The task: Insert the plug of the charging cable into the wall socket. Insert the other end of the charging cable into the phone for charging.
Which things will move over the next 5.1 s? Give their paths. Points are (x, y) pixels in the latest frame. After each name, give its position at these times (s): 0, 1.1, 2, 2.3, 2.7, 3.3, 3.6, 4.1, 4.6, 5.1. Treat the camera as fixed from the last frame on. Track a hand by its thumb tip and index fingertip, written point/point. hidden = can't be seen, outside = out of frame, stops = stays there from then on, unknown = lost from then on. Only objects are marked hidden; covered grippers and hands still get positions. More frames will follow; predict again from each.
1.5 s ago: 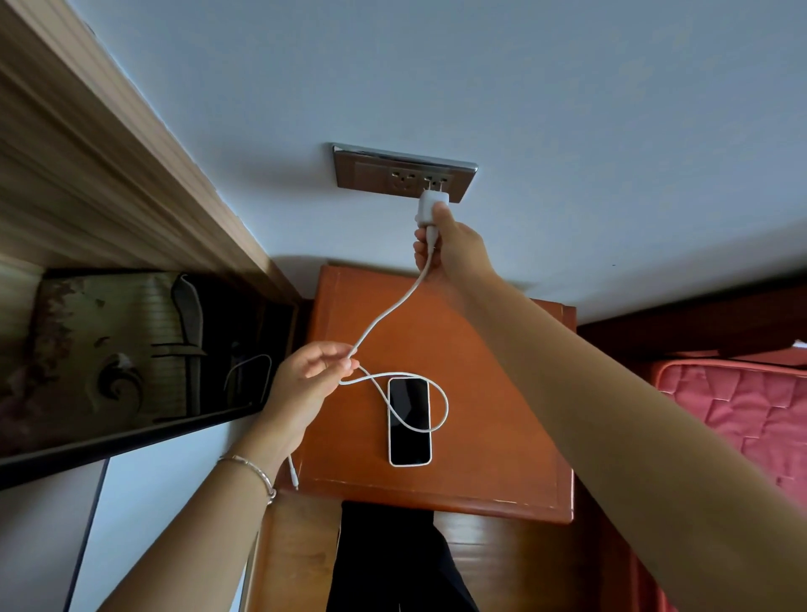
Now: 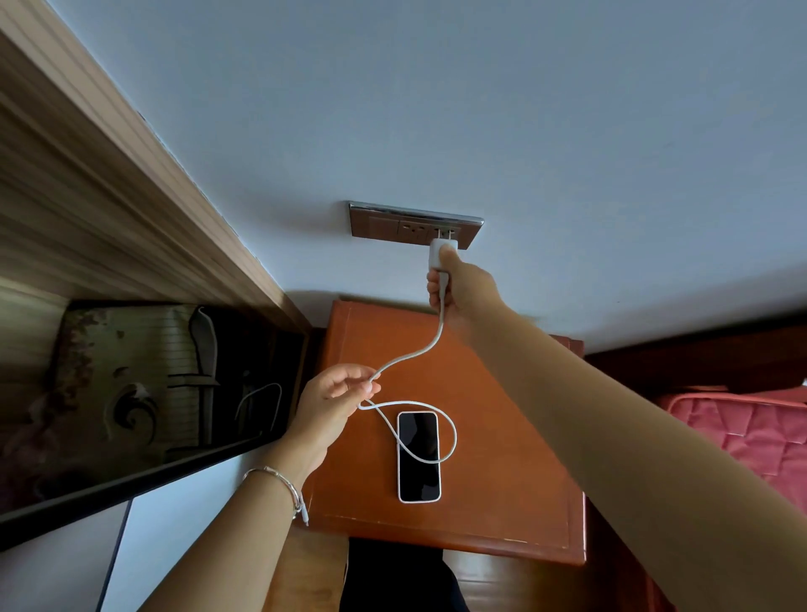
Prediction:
white charging cable with plug: (406, 357) (397, 342) (393, 359) (395, 363) (386, 365) (457, 405) (487, 406) (527, 402) (520, 403) (535, 371)
left hand: (371, 384)/(377, 375) (365, 380)/(371, 369) (375, 399)/(375, 387) (380, 409)/(382, 399) (384, 400)/(386, 397) (344, 420)/(348, 413) (320, 457)/(302, 443) (345, 468)/(344, 465) (380, 441)/(383, 435) (413, 425)/(415, 423)
right hand: (438, 253)/(431, 271) (435, 239)/(426, 256) (441, 243)/(429, 256) (474, 325)/(466, 326) (450, 438)/(438, 441) (434, 454)/(432, 450) (468, 440)/(468, 438) (506, 444)/(506, 441) (447, 437)/(431, 408) (429, 426)/(429, 426)

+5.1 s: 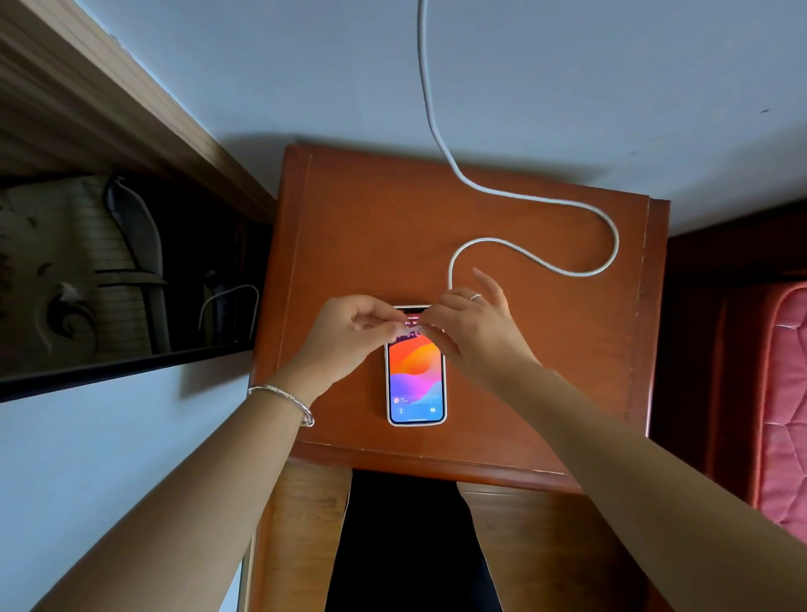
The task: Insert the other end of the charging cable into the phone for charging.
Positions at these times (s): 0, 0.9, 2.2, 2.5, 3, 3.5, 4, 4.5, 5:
white charging cable with plug: (610, 227) (598, 186) (588, 185) (553, 176) (523, 170) (516, 190) (516, 276) (514, 277) (514, 283)
smartphone in white case: (415, 366) (415, 366) (404, 353) (381, 323) (349, 236) (411, 146) (429, 141) (434, 144) (463, 128)
left hand: (403, 321)/(406, 318) (370, 354)/(376, 347) (378, 332)/(376, 329) (342, 300)/(347, 298) (277, 203)/(308, 200) (300, 91)/(338, 92) (291, 72)/(332, 89) (295, 72)/(340, 78) (323, 45)/(361, 61)
right hand: (428, 322)/(429, 323) (474, 337)/(457, 339) (475, 332)/(459, 320) (499, 296)/(483, 301) (648, 315)/(574, 334) (669, 370)/(608, 487) (563, 414)/(544, 567) (561, 412)/(484, 525) (551, 404)/(491, 499)

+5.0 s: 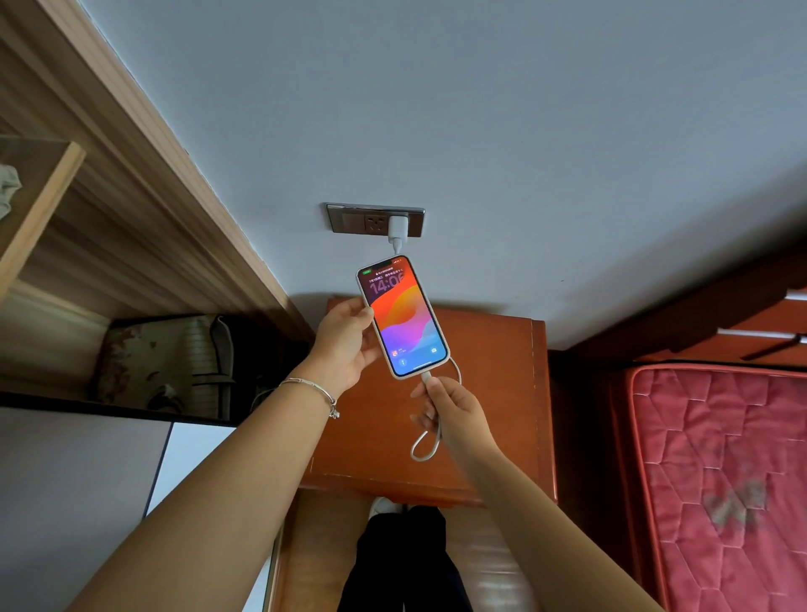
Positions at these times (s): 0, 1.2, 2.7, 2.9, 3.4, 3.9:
white charging cable with plug: (456, 368) (455, 367) (445, 354) stops
smartphone in white case: (402, 317) (406, 346) (411, 369) (399, 376) (394, 396) (395, 396)
left hand: (374, 303)/(380, 301) (380, 327)/(385, 326) (390, 353)/(395, 344) (379, 360)/(375, 355) (377, 384)/(374, 383) (374, 388)/(374, 387)
right hand: (426, 377)/(411, 396) (421, 405)/(407, 424) (439, 379)/(440, 373) (424, 381)/(426, 376) (414, 396)/(415, 395) (414, 397)/(415, 395)

